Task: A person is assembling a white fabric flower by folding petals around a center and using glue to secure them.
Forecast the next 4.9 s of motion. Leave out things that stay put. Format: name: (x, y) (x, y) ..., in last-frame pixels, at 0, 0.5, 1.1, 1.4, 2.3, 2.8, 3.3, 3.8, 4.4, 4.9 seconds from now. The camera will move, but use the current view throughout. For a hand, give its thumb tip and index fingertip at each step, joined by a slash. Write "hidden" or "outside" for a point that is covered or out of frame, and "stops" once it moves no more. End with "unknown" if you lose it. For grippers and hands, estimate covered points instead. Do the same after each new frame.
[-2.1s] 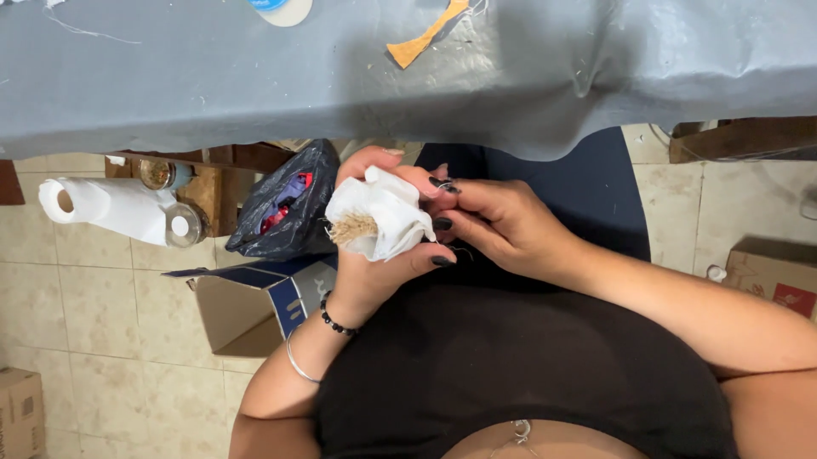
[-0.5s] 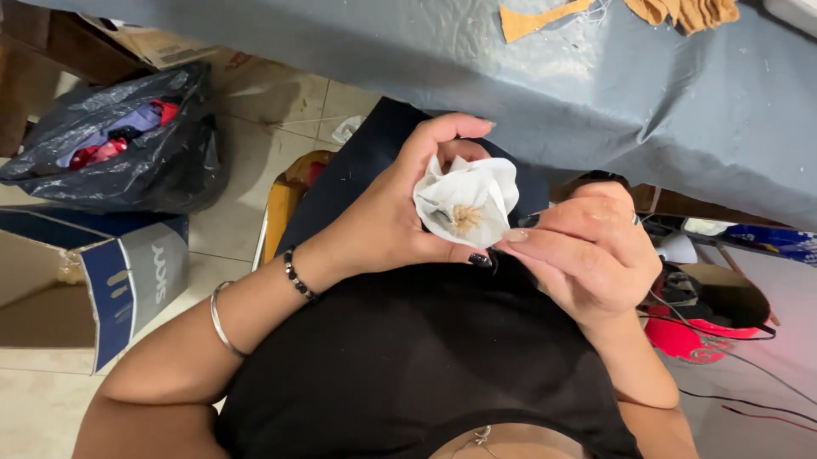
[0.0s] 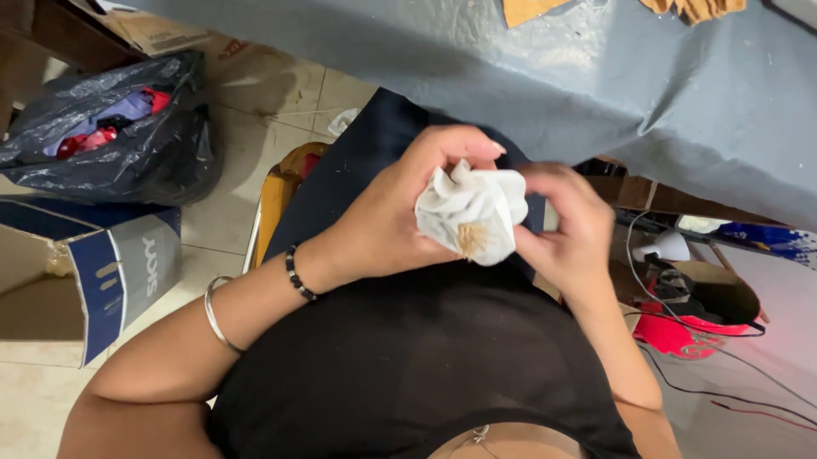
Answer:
white fabric flower on a stick: (471, 213) (481, 236) (473, 217) (462, 215) (378, 107) (374, 143) (306, 101) (380, 141) (386, 155) (373, 151)
left hand: (494, 249)/(488, 152) (500, 296)/(505, 180) (508, 284)/(510, 192) (494, 278)/(494, 186) (518, 319)/(526, 153) (534, 366)/(522, 233) (299, 204)/(360, 5) (413, 234)/(428, 75) (427, 253)/(425, 81) (419, 249)/(420, 81)
right hand: (489, 218)/(507, 188) (449, 196)/(450, 175) (446, 193)/(455, 183) (442, 200)/(456, 194) (420, 207)/(420, 205) (405, 214)/(396, 206) (415, 245)/(430, 193) (435, 265)/(444, 189) (445, 280)/(459, 201) (432, 273)/(445, 196)

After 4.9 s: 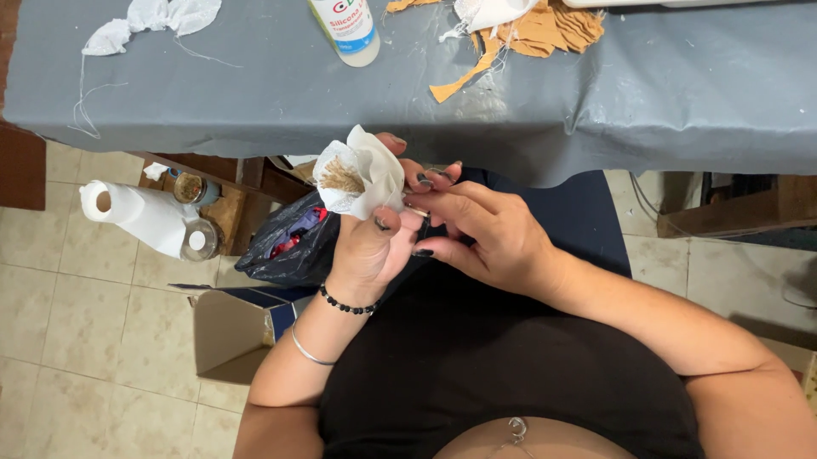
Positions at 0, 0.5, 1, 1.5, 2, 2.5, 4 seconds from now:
white fabric flower on a stick: (359, 173) (353, 174) (367, 156) (367, 151) (375, 173) (404, 204) (442, 258)
left hand: (382, 217)/(395, 136) (371, 216)/(390, 140) (372, 203)/(394, 140) (400, 224)/(369, 122) (433, 209)/(393, 120) (440, 222)/(404, 152) (473, 260)/(459, 232)
right hand: (417, 245)/(411, 193) (418, 247)/(414, 201) (416, 216)/(426, 185) (432, 212)/(428, 197) (440, 215)/(457, 213) (442, 226)/(462, 223) (450, 259)/(453, 257)

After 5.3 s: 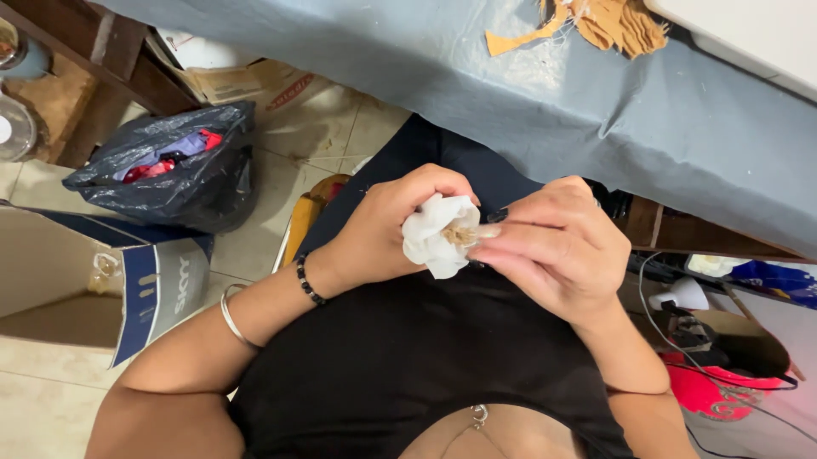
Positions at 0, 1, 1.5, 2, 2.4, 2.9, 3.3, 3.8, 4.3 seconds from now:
white fabric flower on a stick: (440, 235) (429, 220) (439, 203) (443, 223) (451, 239) (440, 220) (363, 131) (372, 130) (385, 159)
left hand: (470, 244)/(468, 210) (454, 279)/(476, 183) (443, 275)/(469, 171) (447, 269)/(480, 197) (450, 275)/(493, 202) (441, 265)/(474, 189) (372, 214)/(420, 112) (414, 214)/(430, 109) (442, 212)/(425, 94)
right hand: (474, 253)/(487, 238) (469, 276)/(478, 224) (468, 232)/(469, 211) (466, 247)/(475, 213) (486, 318)/(486, 218) (538, 293)/(518, 210) (399, 212)/(404, 179) (396, 198)/(397, 197) (428, 203)/(429, 208)

